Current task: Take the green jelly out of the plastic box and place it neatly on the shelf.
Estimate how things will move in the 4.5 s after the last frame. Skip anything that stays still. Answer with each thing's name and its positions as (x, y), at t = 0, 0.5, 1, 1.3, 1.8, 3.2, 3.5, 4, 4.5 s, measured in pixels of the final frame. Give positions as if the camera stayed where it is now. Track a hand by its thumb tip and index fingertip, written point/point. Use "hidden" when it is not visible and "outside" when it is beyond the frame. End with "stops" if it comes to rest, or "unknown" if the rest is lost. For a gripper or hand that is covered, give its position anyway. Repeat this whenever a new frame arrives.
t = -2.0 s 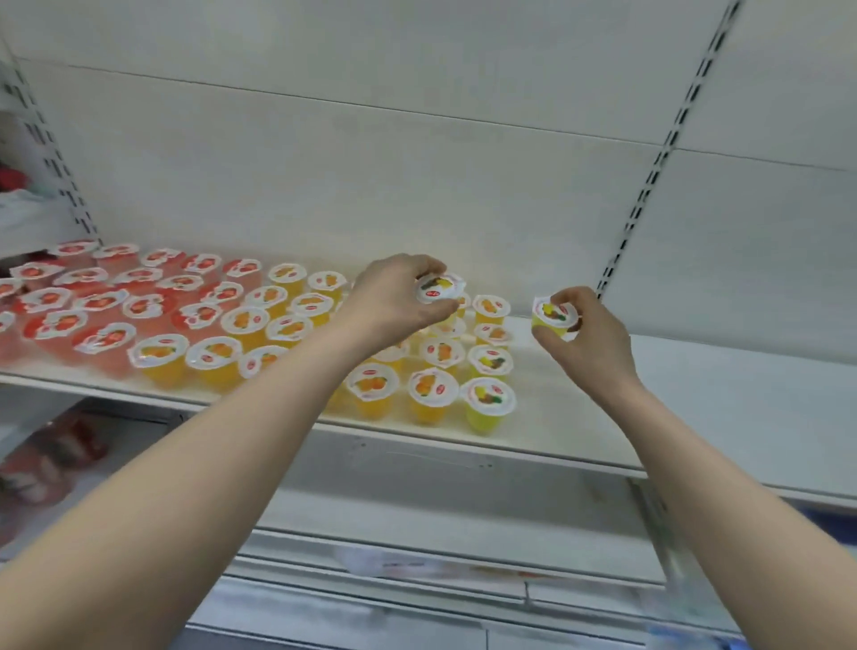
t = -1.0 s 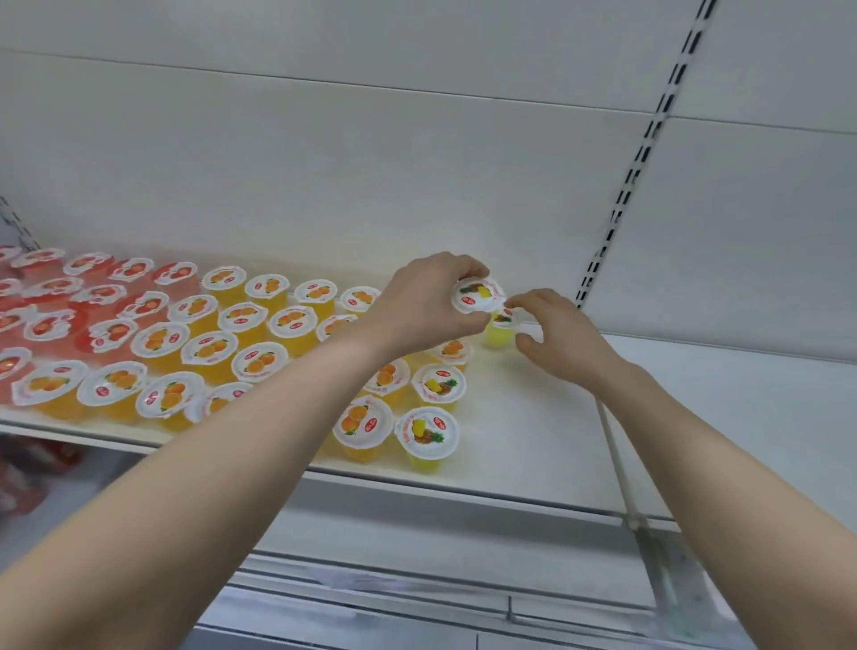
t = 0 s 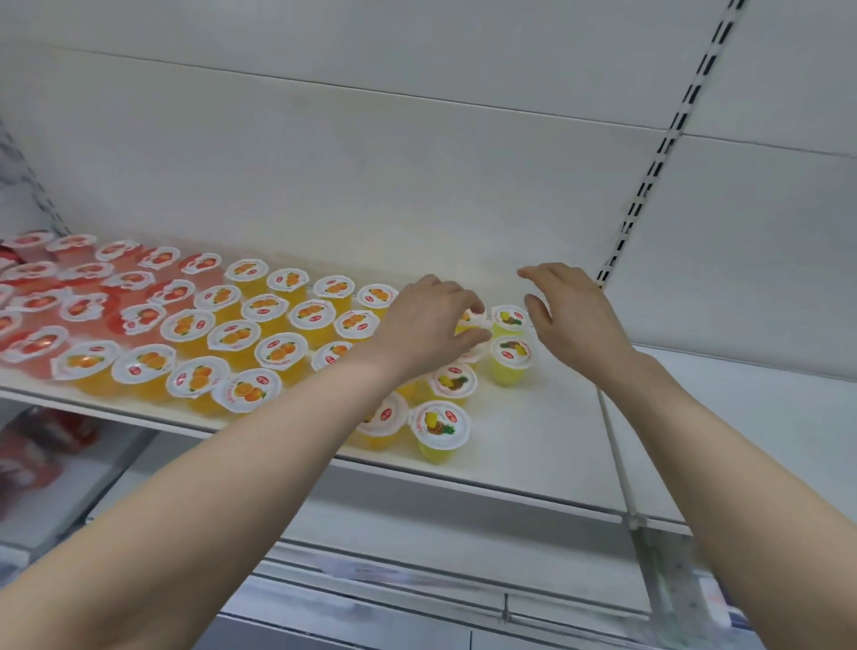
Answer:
left hand: (490, 329)/(478, 308) (200, 321)/(194, 291) outside outside outside outside outside outside outside
right hand: (536, 298)/(526, 275) (290, 304)/(293, 274) outside outside outside outside outside outside outside

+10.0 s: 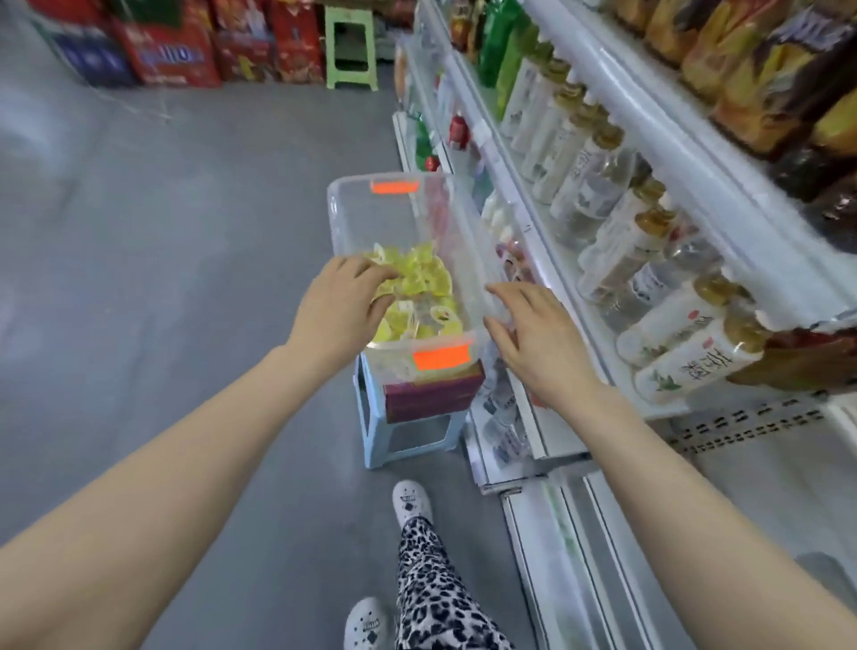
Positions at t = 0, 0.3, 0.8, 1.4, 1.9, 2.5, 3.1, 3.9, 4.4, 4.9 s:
green jelly cup: hidden hidden (395, 300) (427, 230) (442, 224) (486, 247) (854, 565) hidden hidden hidden
green jelly cup: hidden hidden hidden hidden hidden (417, 272) (627, 450) hidden hidden hidden
left hand: (388, 296)/(387, 278) (373, 269)/(374, 255) (359, 263)/(370, 257) (382, 273)/(387, 255) (386, 307)/(388, 283) (425, 289)/(411, 259) (635, 496)/(634, 438) unknown
right hand: (494, 319)/(494, 291) (446, 291)/(438, 268) (395, 314)/(408, 310) (434, 253)/(430, 229) (436, 247)/(438, 223) (476, 267)/(490, 248) (759, 489)/(817, 466) unknown

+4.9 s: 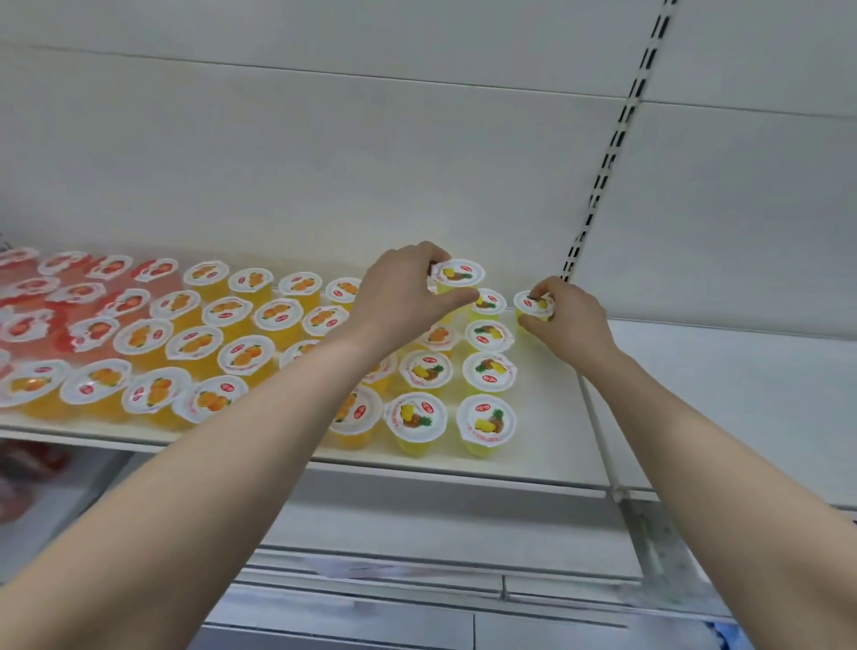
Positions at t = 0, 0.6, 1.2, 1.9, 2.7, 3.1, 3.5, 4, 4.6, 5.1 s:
green jelly cup: (458, 277) (527, 296) (541, 344) hidden hidden hidden hidden hidden hidden hidden
left hand: (477, 290)/(448, 263) (540, 313)/(522, 284) (560, 366)/(531, 322) (354, 307)/(340, 272) outside outside outside outside outside outside
right hand: (523, 317)/(534, 301) (584, 306)/(565, 273) (608, 300)/(579, 251) (410, 263)/(403, 229) outside outside outside outside outside outside

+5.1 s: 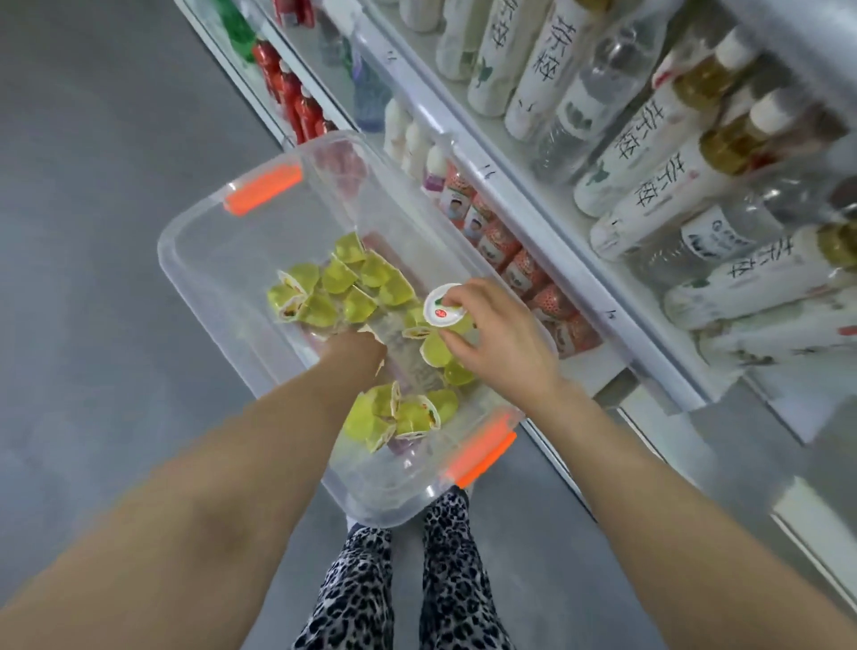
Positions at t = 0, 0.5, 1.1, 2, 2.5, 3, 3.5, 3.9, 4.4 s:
green jelly cup: (447, 308) (514, 330) outside hidden hidden outside outside outside outside
green jelly cup: hidden (414, 329) outside hidden hidden hidden hidden hidden outside
left hand: (352, 379)/(370, 364) (420, 355)/(411, 310) outside unknown
right hand: (449, 330)/(451, 303) (497, 353)/(518, 318) outside unknown

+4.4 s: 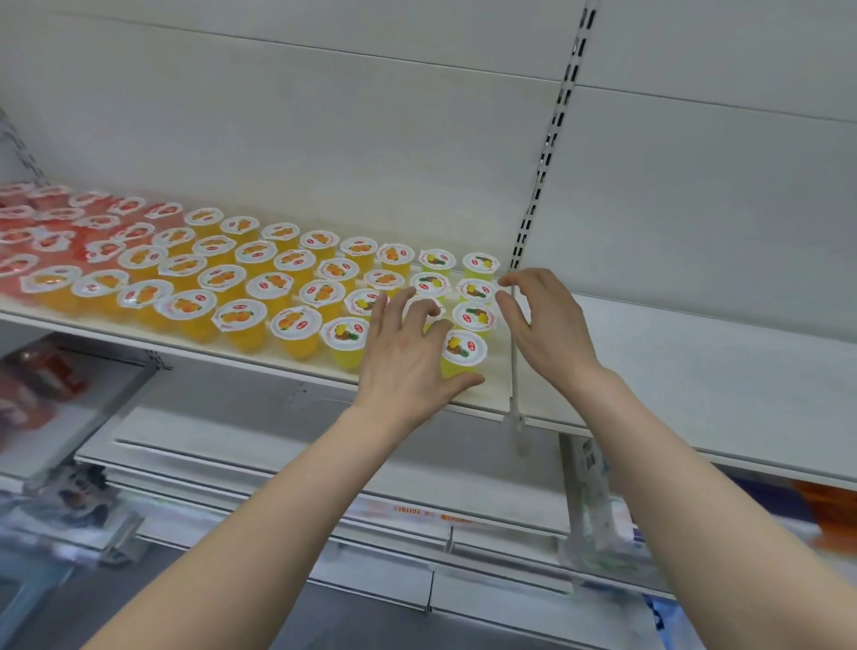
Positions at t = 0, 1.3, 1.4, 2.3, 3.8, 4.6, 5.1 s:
left hand: (477, 375)/(440, 335) outside outside outside outside outside outside
right hand: (504, 295)/(503, 286) outside outside outside outside outside outside

